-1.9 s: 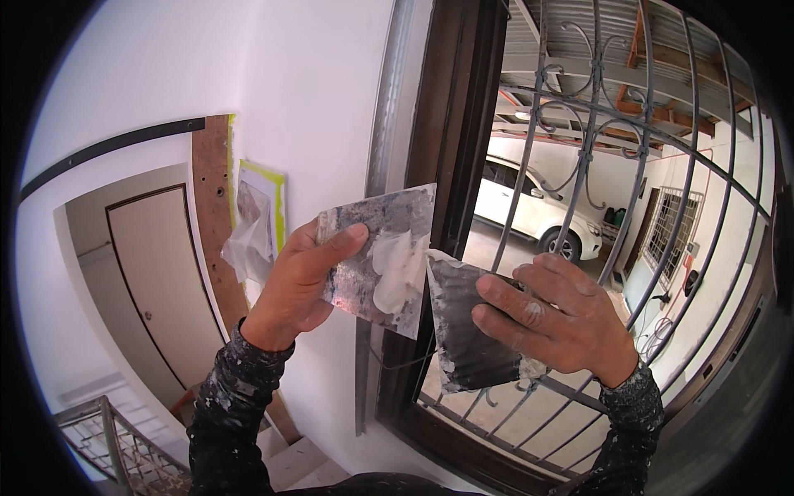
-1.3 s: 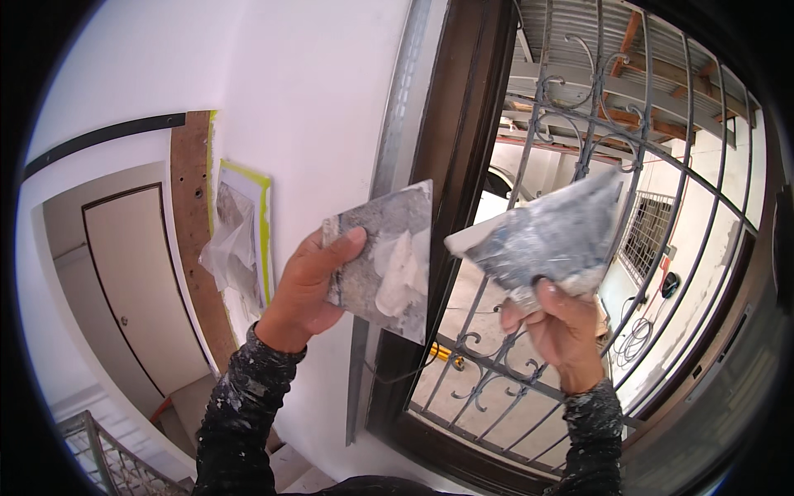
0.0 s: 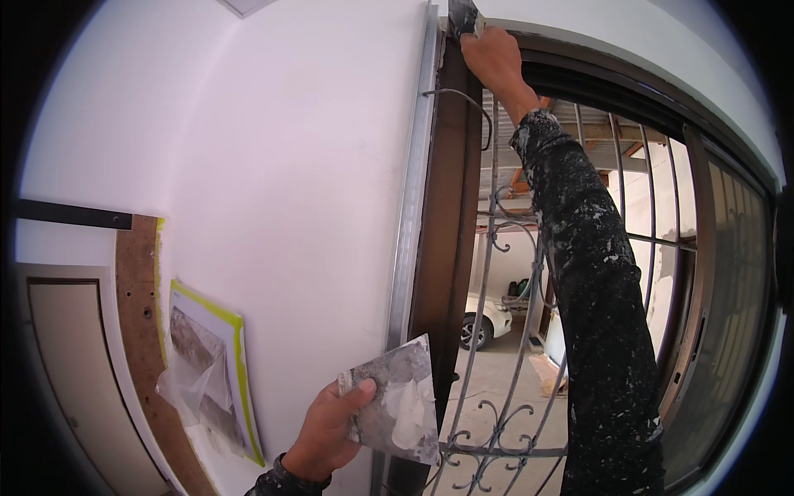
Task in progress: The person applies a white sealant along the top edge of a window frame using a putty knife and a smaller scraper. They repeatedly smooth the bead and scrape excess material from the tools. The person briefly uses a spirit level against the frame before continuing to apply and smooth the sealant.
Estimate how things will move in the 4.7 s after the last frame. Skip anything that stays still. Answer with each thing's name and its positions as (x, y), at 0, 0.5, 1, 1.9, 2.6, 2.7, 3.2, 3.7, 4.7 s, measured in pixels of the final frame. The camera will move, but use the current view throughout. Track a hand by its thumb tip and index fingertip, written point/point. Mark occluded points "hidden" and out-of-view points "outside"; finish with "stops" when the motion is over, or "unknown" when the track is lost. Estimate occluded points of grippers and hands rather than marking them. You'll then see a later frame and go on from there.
metal putty knife with a blob of white sealant: (391, 399) (395, 401) (397, 403) (391, 400) (390, 401) (391, 399) (388, 398) (371, 398) (440, 446)
dark steel scraper: (465, 19) (460, 13) (448, 17) (459, 20) (466, 34) (468, 37) (590, 117) (542, 382) (529, 436)
left hand: (367, 382)/(385, 372) (374, 384)/(394, 374) (377, 386)/(397, 375) (368, 383)/(389, 374) (366, 382)/(387, 373) (367, 382)/(386, 372) (363, 381)/(381, 367) (351, 382)/(367, 363) (433, 435)/(415, 403)
right hand: (463, 35)/(480, 44) (457, 33)/(473, 42) (450, 36)/(460, 37) (460, 36)/(476, 42) (464, 47)/(470, 46) (464, 53)/(472, 52) (573, 153)/(564, 143) (539, 403)/(543, 368) (556, 418)/(544, 421)

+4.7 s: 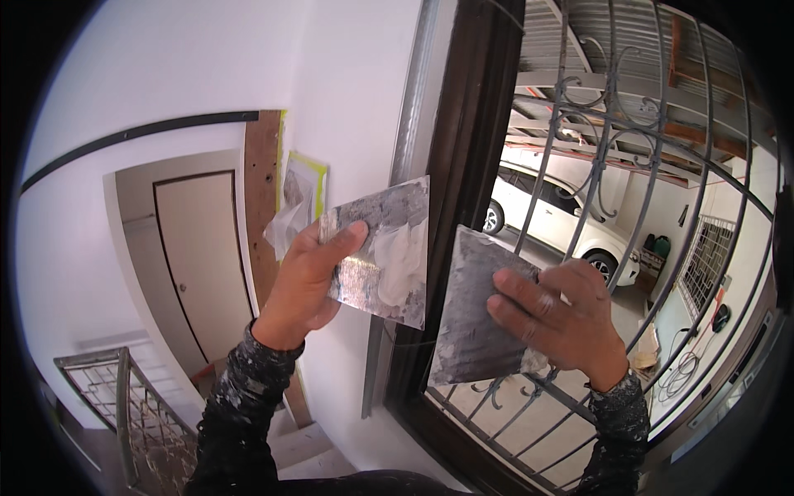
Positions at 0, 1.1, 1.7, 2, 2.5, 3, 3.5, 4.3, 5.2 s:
metal putty knife with a blob of white sealant: (376, 250) (356, 247) (393, 249) (397, 251) (399, 250) (397, 252) (394, 250) stops
dark steel scraper: (484, 310) (588, 101) outside outside outside outside outside outside outside
left hand: (358, 225)/(376, 212) (342, 228)/(359, 219) (382, 234)/(402, 232) (384, 234)/(408, 235) (386, 234)/(411, 237) (386, 234)/(410, 237) (381, 230)/(405, 231) stops
right hand: (527, 315)/(503, 301) (563, 134)/(541, 105) outside outside outside outside outside outside outside

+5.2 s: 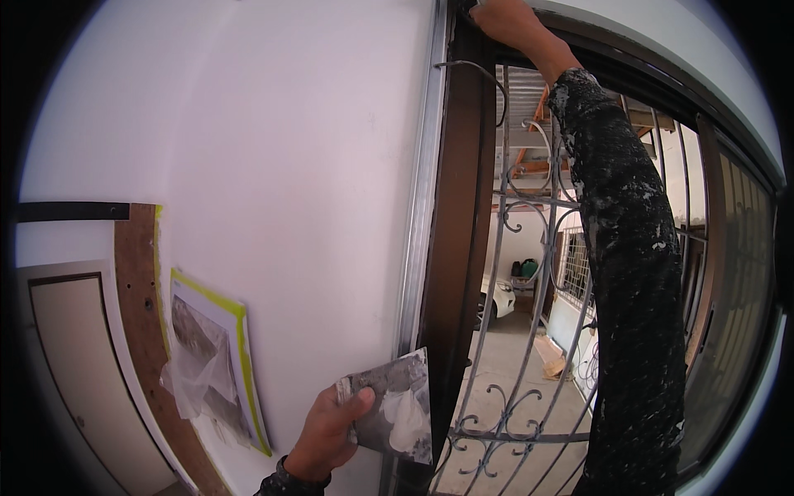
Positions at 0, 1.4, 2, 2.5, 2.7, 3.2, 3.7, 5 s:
metal putty knife with a blob of white sealant: (387, 403) (368, 389) (379, 381) stops
dark steel scraper: (466, 6) (458, 428) (496, 0) (476, 5) (475, 5) (478, 9) (478, 17) (472, 16)
left hand: (366, 389)/(385, 378) (346, 379)/(374, 358) (352, 367)/(374, 349) (348, 371)/(372, 348) (349, 371)/(372, 348) (348, 370)/(374, 348) (350, 368)/(373, 347) (346, 365)/(367, 341)
right hand: (480, 19)/(491, 24) (489, 406)/(452, 384) (492, 16)/(516, 28) (484, 14)/(498, 20) (486, 15)/(497, 22) (499, 22)/(508, 27) (482, 30)/(500, 33) (480, 23)/(490, 27)

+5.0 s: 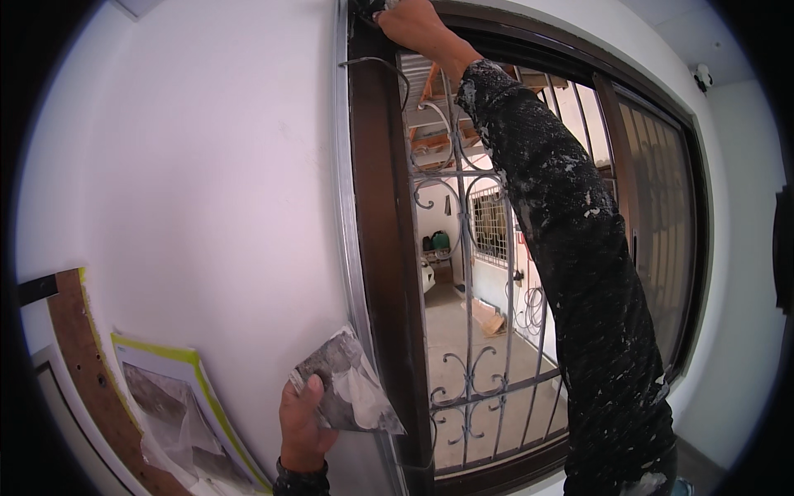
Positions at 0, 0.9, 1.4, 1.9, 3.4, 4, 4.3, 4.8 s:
metal putty knife with a blob of white sealant: (345, 384) (343, 393) (394, 417) (348, 406) (373, 379) stops
dark steel scraper: (368, 10) (482, 325) (480, 406) (481, 315) outside (383, 5) (373, 4) (373, 17)
left hand: (314, 377)/(323, 347) (314, 382)/(320, 353) (377, 399)/(367, 378) (330, 396)/(331, 367) (353, 367)/(367, 350) (345, 368)/(357, 351) stops
right hand: (376, 17)/(386, 18) (505, 336)/(483, 308) (513, 401)/(495, 401) (520, 290)/(497, 277) outside/(406, 2) (385, 14)/(392, 21) (371, 2)/(377, 6) (367, 25)/(370, 30)

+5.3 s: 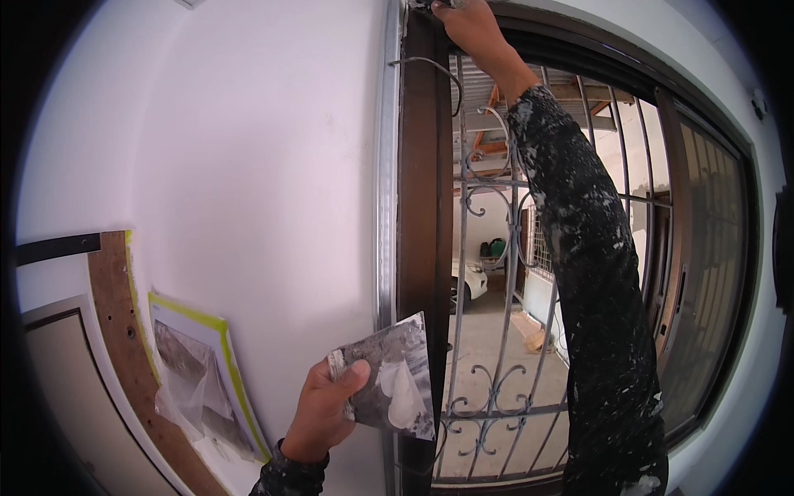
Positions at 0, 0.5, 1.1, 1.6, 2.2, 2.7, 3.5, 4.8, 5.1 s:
metal putty knife with a blob of white sealant: (385, 376) (385, 377) (388, 377) (389, 379) (389, 378) (386, 376) (377, 379) (390, 420) (359, 415)
dark steel scraper: (432, 4) outside outside (427, 0) (433, 5) (431, 16) (511, 368) (488, 425) (575, 184)
left hand: (361, 362)/(378, 348) (362, 360)/(383, 348) (366, 364)/(384, 349) (365, 365)/(385, 353) (365, 364)/(383, 349) (364, 362)/(385, 348) (353, 362)/(371, 347) (372, 393)/(375, 375) (331, 393)/(343, 373)
right hand: (434, 4)/(436, 9) (426, 1)/(433, 3) outside (433, 4)/outside (429, 17)/(440, 21) (424, 32)/(437, 46) (492, 391)/(506, 346) (514, 412)/(493, 414) (541, 190)/(526, 174)

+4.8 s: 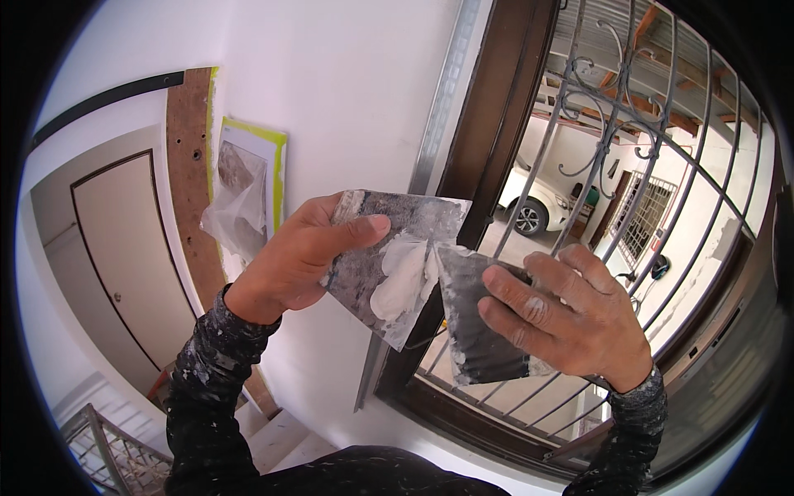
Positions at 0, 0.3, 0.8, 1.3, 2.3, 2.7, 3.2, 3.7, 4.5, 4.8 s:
metal putty knife with a blob of white sealant: (392, 257) (369, 245) (403, 250) stops
dark steel scraper: (488, 316) (668, 98) hidden outside outside hidden outside outside outside outside
left hand: (384, 214)/(401, 208) (349, 209)/(374, 200) (388, 223)/(410, 221) (391, 221)/(412, 219) (390, 224)/(411, 222) (390, 219)/(408, 217) (389, 219)/(409, 219) stops
right hand: (519, 319)/(497, 306) (629, 84)/(618, 65) unknown

